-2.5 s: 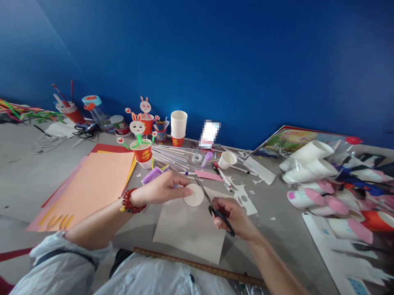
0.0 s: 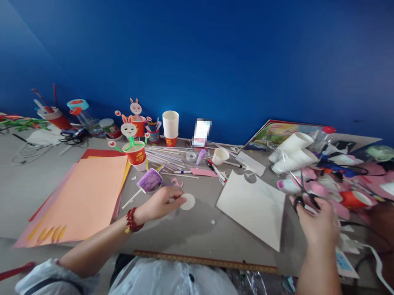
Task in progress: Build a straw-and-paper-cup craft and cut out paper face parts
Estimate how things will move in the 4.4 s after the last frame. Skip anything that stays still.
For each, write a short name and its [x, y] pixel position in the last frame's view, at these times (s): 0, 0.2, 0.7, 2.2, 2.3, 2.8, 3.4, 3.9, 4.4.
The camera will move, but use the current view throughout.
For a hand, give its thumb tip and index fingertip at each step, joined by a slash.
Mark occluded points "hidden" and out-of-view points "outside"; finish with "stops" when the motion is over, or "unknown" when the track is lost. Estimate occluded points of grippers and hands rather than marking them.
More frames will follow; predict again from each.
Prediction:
black-handled scissors: [281, 196] [277, 197] [213, 191] [216, 195] stops
white paper circle: [188, 202] [189, 199] [186, 200] hidden [177, 203] [188, 198] stops

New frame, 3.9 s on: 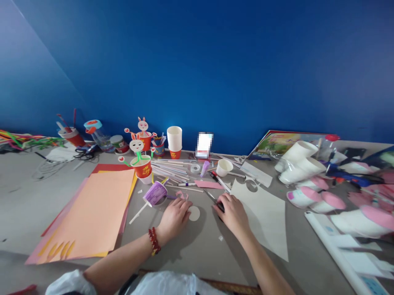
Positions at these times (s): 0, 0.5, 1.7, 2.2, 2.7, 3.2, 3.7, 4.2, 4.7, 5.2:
black-handled scissors: [216, 202] [216, 202] [216, 202] [216, 202] [216, 202] [216, 202] [216, 202] [216, 202] [216, 202] [211, 212]
pink paper strip: [209, 184] [209, 184] [209, 184] [209, 184] [209, 184] [209, 184] [201, 183] [191, 211] [183, 202] [178, 195]
left hand: [189, 211]/[193, 207] [187, 212]/[191, 206] [190, 216]/[196, 213] [190, 216]/[196, 206] [189, 215]/[194, 200] [189, 213]/[195, 202] [190, 214]/[196, 207] [191, 208]/[192, 210] [188, 202]/[186, 206] [186, 200]/[182, 200]
right hand: [218, 203]/[219, 205] [216, 209]/[217, 212] [253, 196]/[255, 201] [243, 206]/[239, 204] [236, 198]/[233, 197] [236, 198]/[233, 197] [206, 184]/[202, 186] [198, 219]/[187, 218] [219, 186]/[217, 186] [220, 226]/[226, 227]

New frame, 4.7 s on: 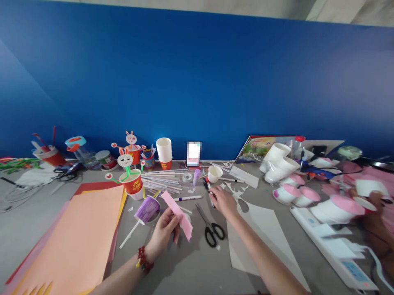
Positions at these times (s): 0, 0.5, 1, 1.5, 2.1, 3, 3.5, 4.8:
black-handled scissors: [209, 226] [207, 223] [213, 226] [199, 226] [196, 225] [197, 226] [197, 226] [200, 229]
pink paper strip: [177, 214] [172, 208] [166, 207] [165, 207] [166, 194] [172, 199] [171, 200] [172, 193]
left hand: [181, 214]/[180, 217] [179, 211]/[176, 212] [177, 211]/[178, 215] [178, 208]/[184, 212] [184, 195]/[183, 203] [189, 201]/[191, 203] [191, 200]/[195, 202] [189, 200]/[192, 201]
right hand: [212, 193]/[209, 192] [216, 234]/[221, 234] [220, 230]/[225, 234] [206, 242]/[200, 230] [199, 236]/[192, 232] [195, 230]/[195, 232] [196, 231]/[195, 232] [201, 236]/[204, 236]

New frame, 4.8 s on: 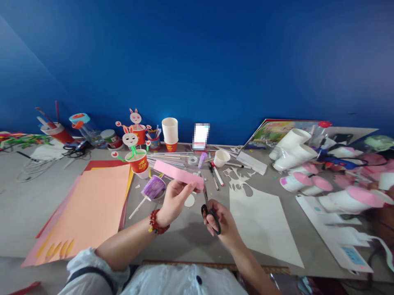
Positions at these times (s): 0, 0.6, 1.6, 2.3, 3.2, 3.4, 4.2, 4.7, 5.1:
pink paper strip: [179, 175] [181, 172] [186, 165] [195, 172] [203, 175] [204, 181] [208, 187] [209, 187] [212, 190]
left hand: [196, 182]/[199, 183] [196, 181]/[197, 182] [193, 179]/[192, 186] [198, 186]/[200, 192] [199, 186]/[199, 192] [198, 185]/[198, 192] [196, 183]/[195, 188] [199, 185]/[198, 190] [200, 188]/[199, 193]

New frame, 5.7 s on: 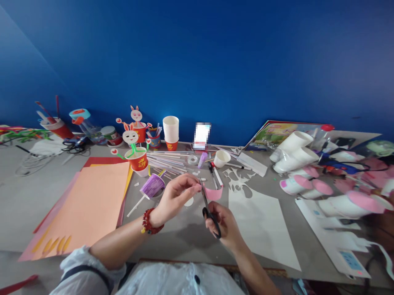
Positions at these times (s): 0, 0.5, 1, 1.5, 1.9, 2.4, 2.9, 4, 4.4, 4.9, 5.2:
pink paper strip: [213, 194] [213, 192] [212, 189] [207, 193] [205, 194] [192, 199] [191, 201] stops
right hand: [201, 217]/[211, 220] [202, 218]/[209, 220] [202, 218]/[211, 220] [202, 219]/[213, 220] [203, 218]/[213, 221] [201, 218]/[212, 221] [201, 219]/[213, 221] [204, 220]/[212, 219] [207, 219]/[211, 221] [211, 225]/[214, 223] [208, 225]/[215, 223]

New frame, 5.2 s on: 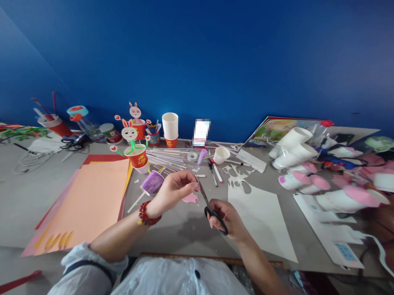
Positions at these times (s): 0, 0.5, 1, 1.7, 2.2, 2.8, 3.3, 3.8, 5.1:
black-handled scissors: [210, 209] [220, 190] [221, 185] [211, 189] [216, 189] [227, 191] [220, 192] [219, 191] [214, 217]
pink paper strip: [191, 198] [191, 198] [191, 198] [164, 199] [197, 200] [198, 198] [200, 199] [200, 198] [194, 195]
small pink paper cutout: [197, 187] [202, 187] [207, 192] [201, 196] [204, 192] [206, 190] [204, 191] [204, 191] [200, 187]
left hand: [200, 183]/[196, 187] [201, 182]/[200, 187] [198, 186]/[199, 188] [194, 197]/[192, 196] [200, 192]/[201, 197] [204, 190]/[198, 194] [204, 190]/[197, 196] [203, 191]/[198, 196] [196, 185]/[193, 191]
right hand: [208, 219]/[215, 218] [205, 196]/[210, 191] [207, 190]/[213, 187] [200, 195]/[207, 193] [203, 193]/[209, 190] [211, 191]/[215, 188] [203, 194]/[210, 189] [202, 193]/[208, 189] [209, 229]/[217, 225]

